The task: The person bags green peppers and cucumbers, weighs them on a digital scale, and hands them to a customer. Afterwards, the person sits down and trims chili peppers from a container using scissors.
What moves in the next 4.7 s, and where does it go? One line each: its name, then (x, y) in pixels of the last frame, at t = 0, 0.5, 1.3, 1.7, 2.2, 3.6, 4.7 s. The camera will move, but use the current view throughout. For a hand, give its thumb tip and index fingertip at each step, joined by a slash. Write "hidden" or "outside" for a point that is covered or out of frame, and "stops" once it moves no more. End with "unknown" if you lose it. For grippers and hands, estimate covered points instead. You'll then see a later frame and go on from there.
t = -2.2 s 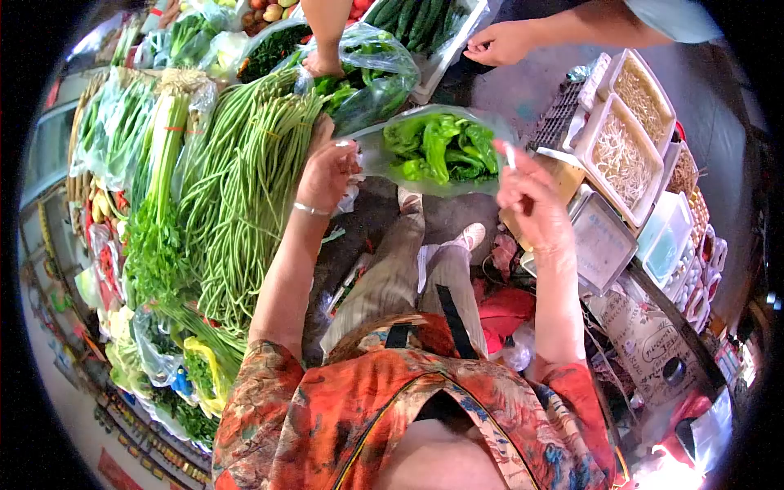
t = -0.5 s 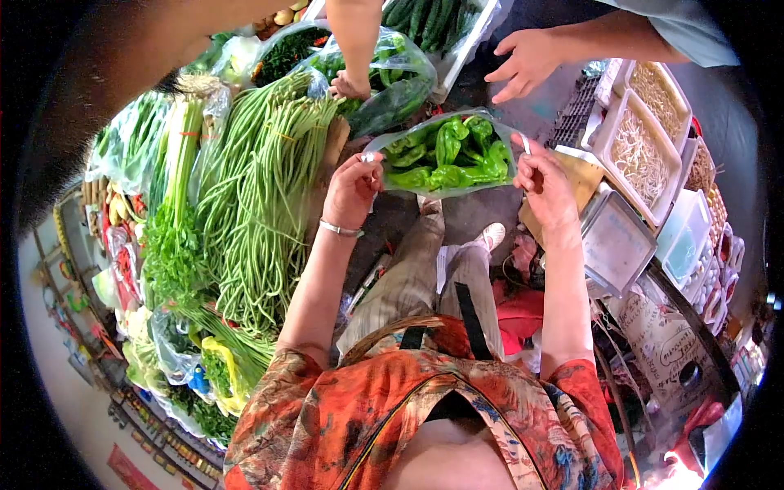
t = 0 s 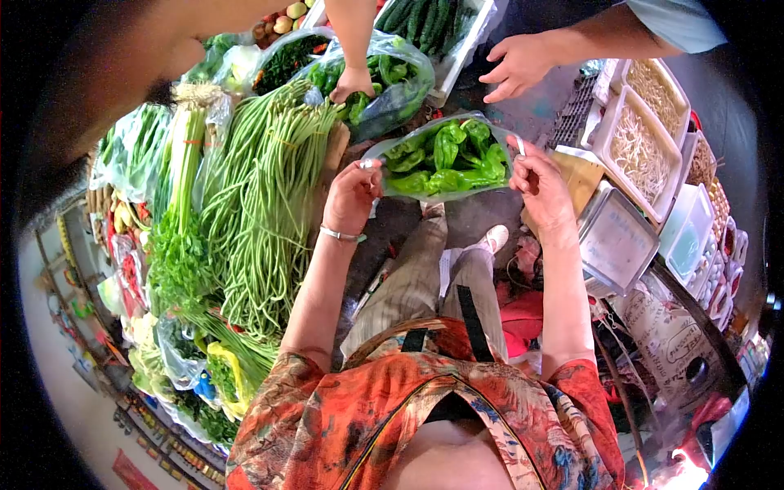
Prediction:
small clear plastic bag of green peppers: (443, 158) (444, 158) (441, 162) (439, 165) (431, 149) (463, 183) (640, 288)
left hand: (367, 170)/(378, 165) (366, 165)/(378, 163) (365, 160)/(378, 156) (359, 161)/(368, 156) (352, 147)/(360, 143) (445, 243)/(449, 223) (672, 333)/(677, 325)
right hand: (522, 158)/(510, 141) (523, 159)/(511, 141) (518, 154)/(505, 139) (504, 153)/(492, 139) (503, 141)/(492, 128) (503, 250)/(499, 210) (665, 323)/(675, 304)

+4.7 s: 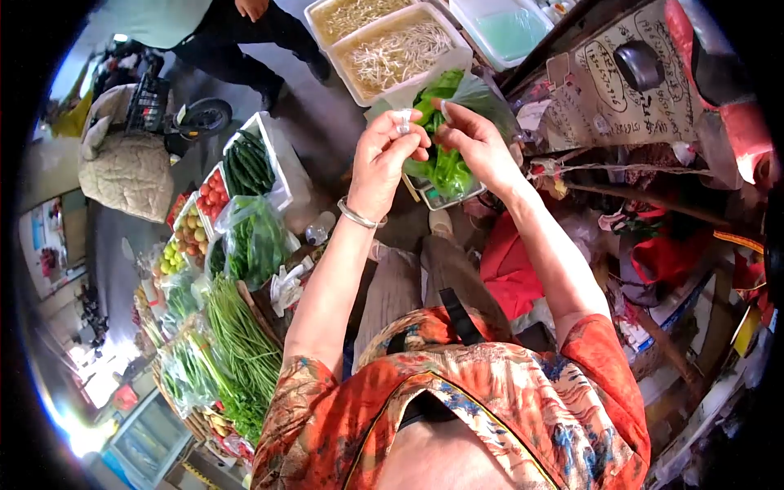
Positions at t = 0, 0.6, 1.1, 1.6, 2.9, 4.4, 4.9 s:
left hand: (417, 135)/(423, 119) (406, 96)/(410, 78) (440, 129)/(441, 114) (447, 145)/(447, 131) (365, 282)/(367, 259) (376, 237)/(368, 212) (446, 186)/(442, 183)
right hand: (441, 130)/(434, 103) (421, 110)/(413, 91) (453, 119)/(453, 108) (463, 129)/(463, 119) (460, 311)/(459, 305) (487, 215)/(504, 185) (468, 163)/(473, 164)

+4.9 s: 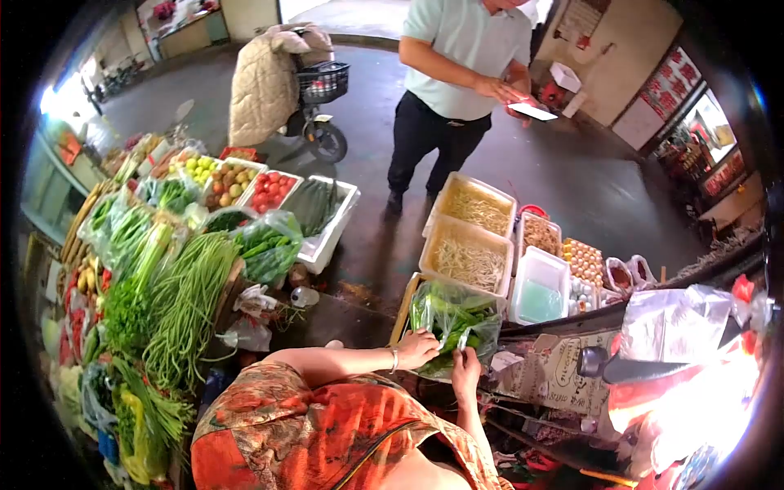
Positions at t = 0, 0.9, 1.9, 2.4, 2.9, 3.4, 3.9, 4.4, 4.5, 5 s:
small clear plastic bag of green peppers: (452, 321) (442, 325) (437, 329) (436, 327) (433, 324) (433, 322) (437, 331) (455, 350) (465, 356) (462, 355)
left hand: (436, 354)/(433, 351) (456, 347)/(474, 322) (470, 327)/(464, 330) (469, 311)/(467, 327) (462, 326)/(463, 328) (452, 329)/(459, 321) (336, 284)/(338, 279) (275, 244)/(271, 239) (278, 244)/(272, 238) (285, 246)/(275, 236)
right hand: (459, 352)/(459, 355) (484, 335)/(486, 331) (470, 327)/(472, 316) (463, 336)/(462, 334) (452, 340)/(453, 335) (462, 341)/(467, 320) (457, 327)/(462, 326) (469, 341)/(480, 339) (477, 349)/(490, 346) unknown

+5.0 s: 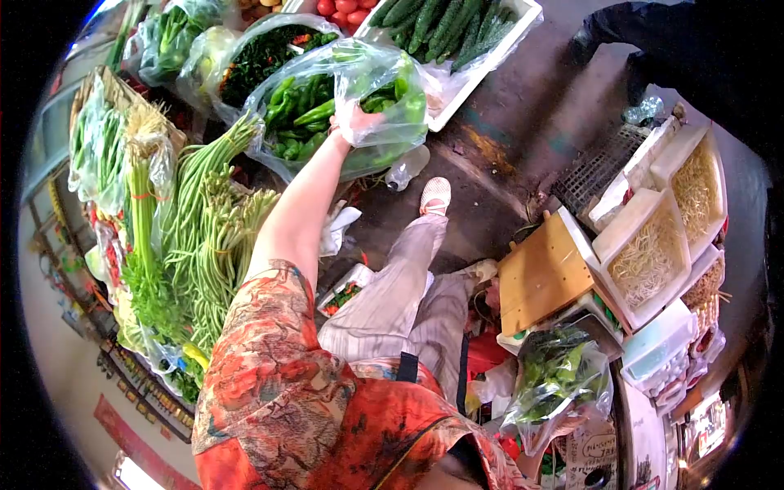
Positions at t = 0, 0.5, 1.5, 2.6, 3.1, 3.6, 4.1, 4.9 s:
white foam box with a few dark green peppers: (279, 295) (279, 295) (279, 295) (279, 295) (279, 295) (265, 296) (296, 338) (344, 362)
bunch of wrinkled dark green peppers: hidden hidden hidden hidden hidden (261, 316) (297, 359) (328, 381)
left hand: (383, 115)/(362, 87) (378, 126)/(363, 111) (419, 342)/(416, 327) (383, 384)/(380, 372) (385, 383)/(378, 368) (391, 377)/(386, 366) (364, 384)/(373, 376) (350, 408)/(341, 392)

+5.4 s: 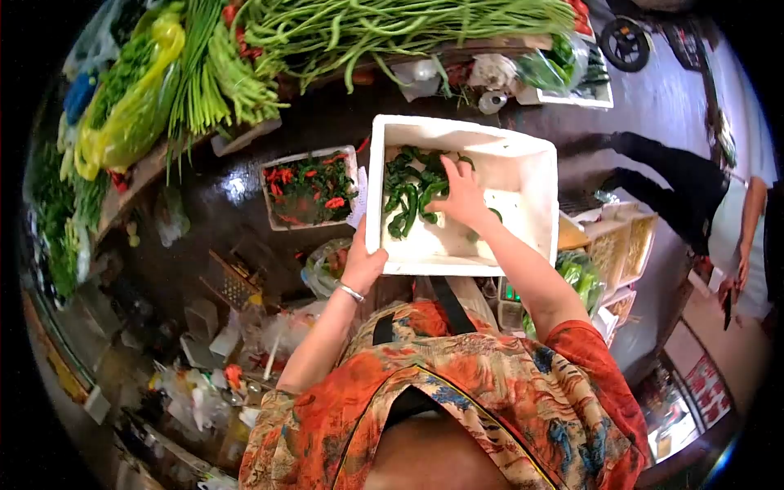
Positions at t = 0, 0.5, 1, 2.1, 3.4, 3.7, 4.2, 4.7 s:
small clear plastic bag of green peppers: (571, 288) (571, 288) (571, 288) (571, 288) (571, 288) (568, 316) stops
white foam box with a few dark green peppers: (463, 196) (506, 214) (502, 222) (516, 201) (562, 25) stops
bunch of wrinkled dark green peppers: (416, 190) (467, 189) (473, 186) (549, 245) (578, 382) (571, 369) (588, 322) (599, 330)
left hand: (383, 253)/(377, 214) (432, 252)/(428, 207) (436, 251)/(436, 201) (437, 219)/(447, 164) (554, 341)/(587, 329) (599, 332)/(597, 328) (611, 329)/(609, 328) (618, 327)/(614, 327)
right hand: (431, 210)/(447, 158) (448, 218)/(482, 170) (459, 212)/(480, 175) (553, 246)/(555, 228) (585, 388)/(587, 374) (581, 374)/(579, 362) (606, 313)/(599, 304) (575, 336)/(593, 339)

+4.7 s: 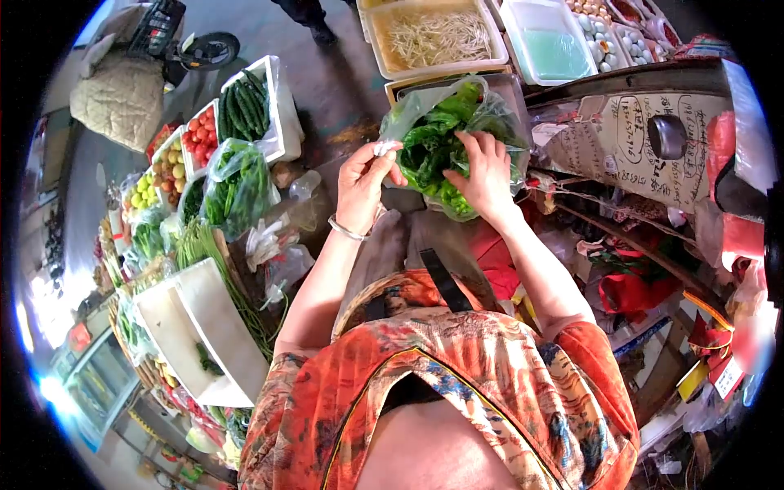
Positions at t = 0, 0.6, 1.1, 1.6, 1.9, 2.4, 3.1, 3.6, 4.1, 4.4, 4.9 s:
left hand: (391, 154)/(401, 146) (395, 169)/(398, 174) (486, 174)/(487, 143) (487, 148)/(486, 141) (487, 132)/(485, 148) (479, 145)/(483, 141) (465, 171)/(465, 168) (485, 145)/(480, 142) (475, 142)/(474, 142) (474, 144)/(476, 137) (477, 143)/(485, 129)
right hand: (455, 172)/(464, 133) (517, 171)/(510, 153) (531, 145)/(521, 119) (498, 139)/(489, 115) (496, 141)/(496, 132) (501, 125)/(497, 119) (478, 119)/(478, 123) (497, 138)/(500, 137) (492, 144)/(486, 139) (496, 131)/(488, 120) (479, 136)/(473, 131)

